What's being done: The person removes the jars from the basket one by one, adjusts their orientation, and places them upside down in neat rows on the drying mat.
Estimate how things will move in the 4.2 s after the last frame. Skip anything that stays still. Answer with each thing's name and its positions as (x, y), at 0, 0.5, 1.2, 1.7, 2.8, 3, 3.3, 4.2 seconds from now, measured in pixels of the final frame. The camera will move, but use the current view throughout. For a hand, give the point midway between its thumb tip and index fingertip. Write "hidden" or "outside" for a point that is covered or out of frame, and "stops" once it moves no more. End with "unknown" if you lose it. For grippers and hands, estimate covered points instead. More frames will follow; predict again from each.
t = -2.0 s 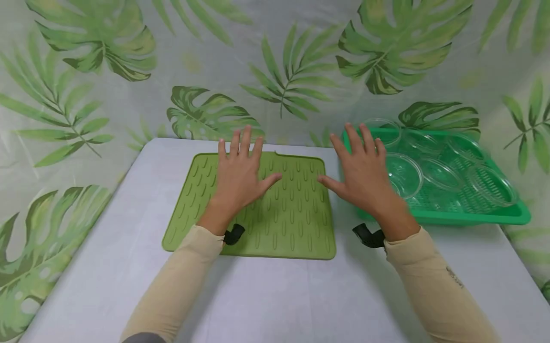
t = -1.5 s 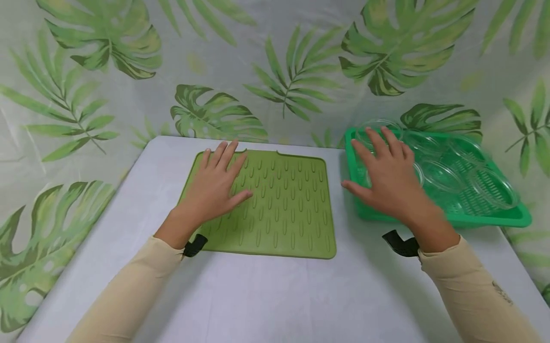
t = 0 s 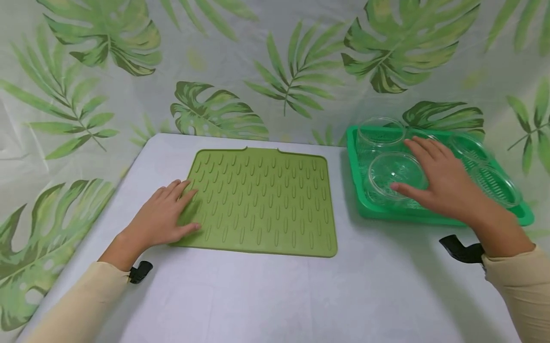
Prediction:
clear plastic jar: (391, 182) (391, 182) (391, 182) (395, 182) (396, 181) (395, 179) (399, 171) (414, 145)
left hand: (203, 207) (202, 214) (205, 222) stops
right hand: (401, 164) (410, 166) (404, 177) (403, 178) (399, 176) (400, 173) (403, 165) (419, 136)

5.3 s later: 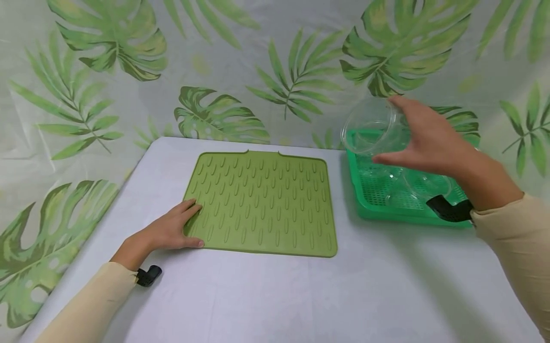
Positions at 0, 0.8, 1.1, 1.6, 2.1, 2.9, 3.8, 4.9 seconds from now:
clear plastic jar: (379, 128) (358, 134) (347, 137) (336, 150) (329, 159) (313, 165) stops
right hand: (381, 128) (359, 134) (348, 138) (334, 152) (326, 160) (309, 164) stops

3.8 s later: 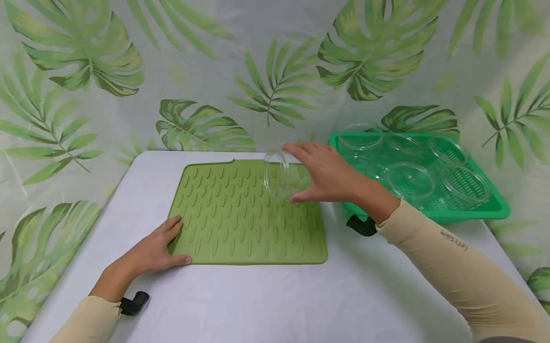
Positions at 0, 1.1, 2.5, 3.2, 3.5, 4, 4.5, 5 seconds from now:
clear plastic jar: (294, 174) (293, 174) (280, 177) (277, 185) (275, 186) (272, 189) stops
left hand: (193, 239) (195, 216) (266, 178) (268, 185) (267, 189) (263, 193) (256, 195) (255, 197)
right hand: (289, 174) (288, 173) (277, 178) (270, 188) (268, 190) (270, 193) (278, 193) (288, 194)

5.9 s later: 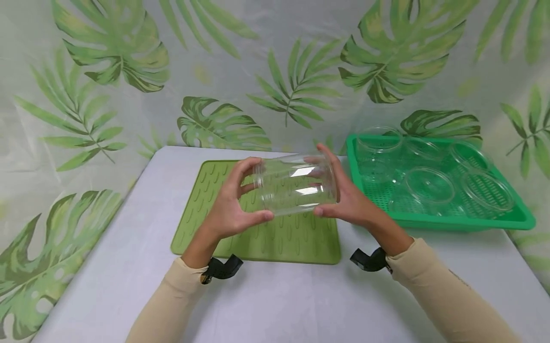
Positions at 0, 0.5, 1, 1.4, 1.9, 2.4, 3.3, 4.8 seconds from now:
clear plastic jar: (295, 184) (294, 181) (297, 179) (299, 179) (312, 173) (331, 169) (340, 172) (295, 157)
left hand: (271, 184) (269, 180) (272, 180) (273, 180) (252, 182) (217, 201) (202, 233) (200, 236)
right hand: (316, 172) (319, 167) (326, 163) (326, 161) (333, 159) (350, 158) (351, 159) (303, 143)

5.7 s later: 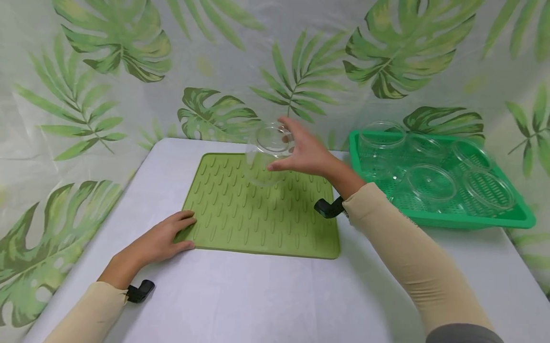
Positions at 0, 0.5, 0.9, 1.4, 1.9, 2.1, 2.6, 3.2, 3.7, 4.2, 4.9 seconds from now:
clear plastic jar: (268, 154) (254, 153) (240, 154) (230, 157) (225, 154) (222, 154) (218, 155) (217, 156) stops
right hand: (275, 141) (261, 143) (249, 144) (241, 147) (236, 147) (233, 146) (227, 147) (227, 148) unknown

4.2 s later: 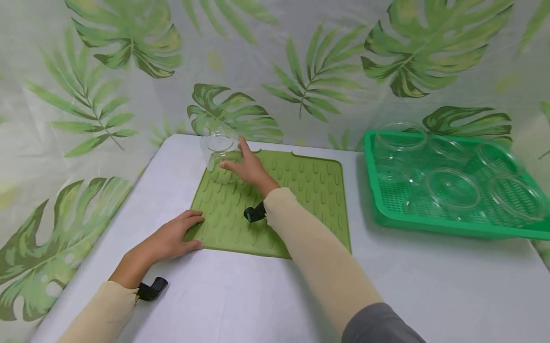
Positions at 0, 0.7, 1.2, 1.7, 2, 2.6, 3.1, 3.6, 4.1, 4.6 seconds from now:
right hand: (235, 147) (234, 148) (239, 153) (251, 140) (271, 140) (358, 138) (442, 162) (465, 169) (454, 172) (434, 156)

